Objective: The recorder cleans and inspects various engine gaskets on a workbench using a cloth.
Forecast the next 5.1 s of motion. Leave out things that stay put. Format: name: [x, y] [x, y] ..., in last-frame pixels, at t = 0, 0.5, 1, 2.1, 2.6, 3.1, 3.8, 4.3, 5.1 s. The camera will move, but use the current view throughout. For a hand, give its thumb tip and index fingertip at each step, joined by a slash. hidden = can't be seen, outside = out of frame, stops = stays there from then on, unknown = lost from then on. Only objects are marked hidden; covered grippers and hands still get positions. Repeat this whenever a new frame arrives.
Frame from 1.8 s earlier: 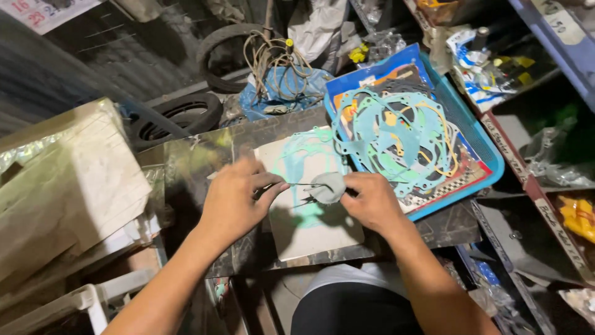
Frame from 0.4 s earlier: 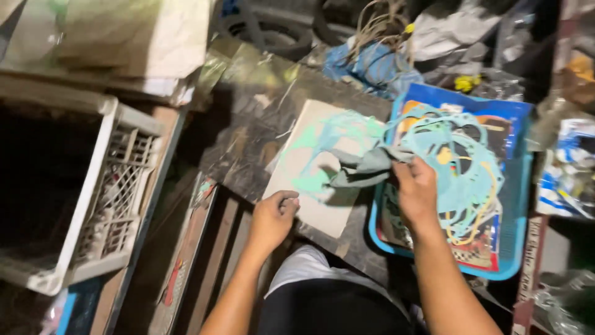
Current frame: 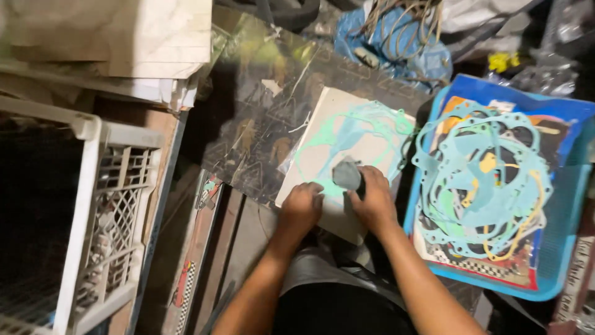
grey cloth: [347, 175] [361, 167] [411, 176] [327, 194] [352, 180] [388, 185] [397, 189] [359, 194] [346, 163]
large mint-green gasket: [344, 149] [342, 151] [329, 157] [329, 163] [329, 175] [343, 163] [314, 157] [337, 169] [349, 125]
left hand: [322, 195]/[322, 189] [327, 199]/[316, 182] [334, 166]/[335, 158] [316, 170]/[323, 168] [321, 169]/[323, 169] [320, 157]/[310, 165] [304, 166]/[317, 175] [319, 152]/[340, 144] [309, 147]/[300, 159]
right hand: [347, 193]/[357, 169] [358, 172]/[361, 168] [443, 162]/[449, 151] [427, 190]/[337, 193] [340, 188]/[340, 173] [371, 182]/[383, 170] [413, 178]/[408, 172] [340, 190]/[346, 188] [388, 144]/[385, 114]

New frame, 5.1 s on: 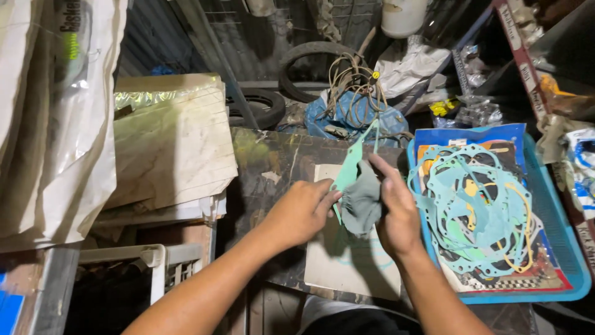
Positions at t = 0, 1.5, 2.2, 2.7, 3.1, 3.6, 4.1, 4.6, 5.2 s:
grey cloth: [362, 200] [351, 219] [354, 189] [371, 190] [422, 162] [357, 202] [386, 191] [405, 199] [373, 201]
large mint-green gasket: [355, 172] [360, 190] [348, 191] [342, 203] [358, 192] [341, 204] [357, 205] [350, 203] [338, 212]
left hand: [336, 197]/[331, 207] [333, 194]/[324, 208] [336, 203]/[335, 206] [332, 192]/[329, 197] [328, 192]/[322, 192] [336, 200]/[334, 198] [335, 197]/[338, 196] [327, 185]/[329, 189] [327, 179]/[330, 189]
right hand: [389, 178]/[376, 156] [339, 202]/[350, 190] [353, 185]/[354, 172] [383, 169]/[375, 175] [426, 174]/[428, 155] [358, 197]/[348, 192] [397, 187]/[392, 183] [417, 182]/[411, 179] [397, 178]/[384, 179]

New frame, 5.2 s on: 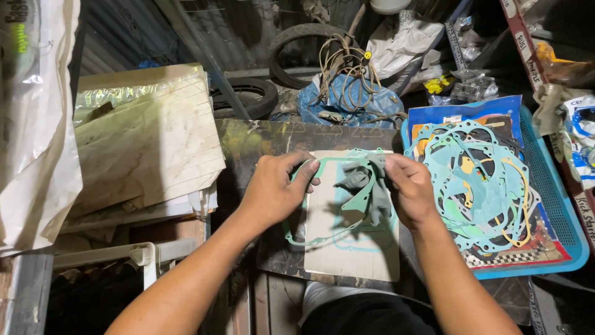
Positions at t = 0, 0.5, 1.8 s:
left hand: [315, 165]/[319, 175] [317, 178]/[314, 176] [318, 174]/[322, 171]
right hand: [389, 161]/[376, 163] [363, 175]/[366, 169] [367, 181]/[357, 165]

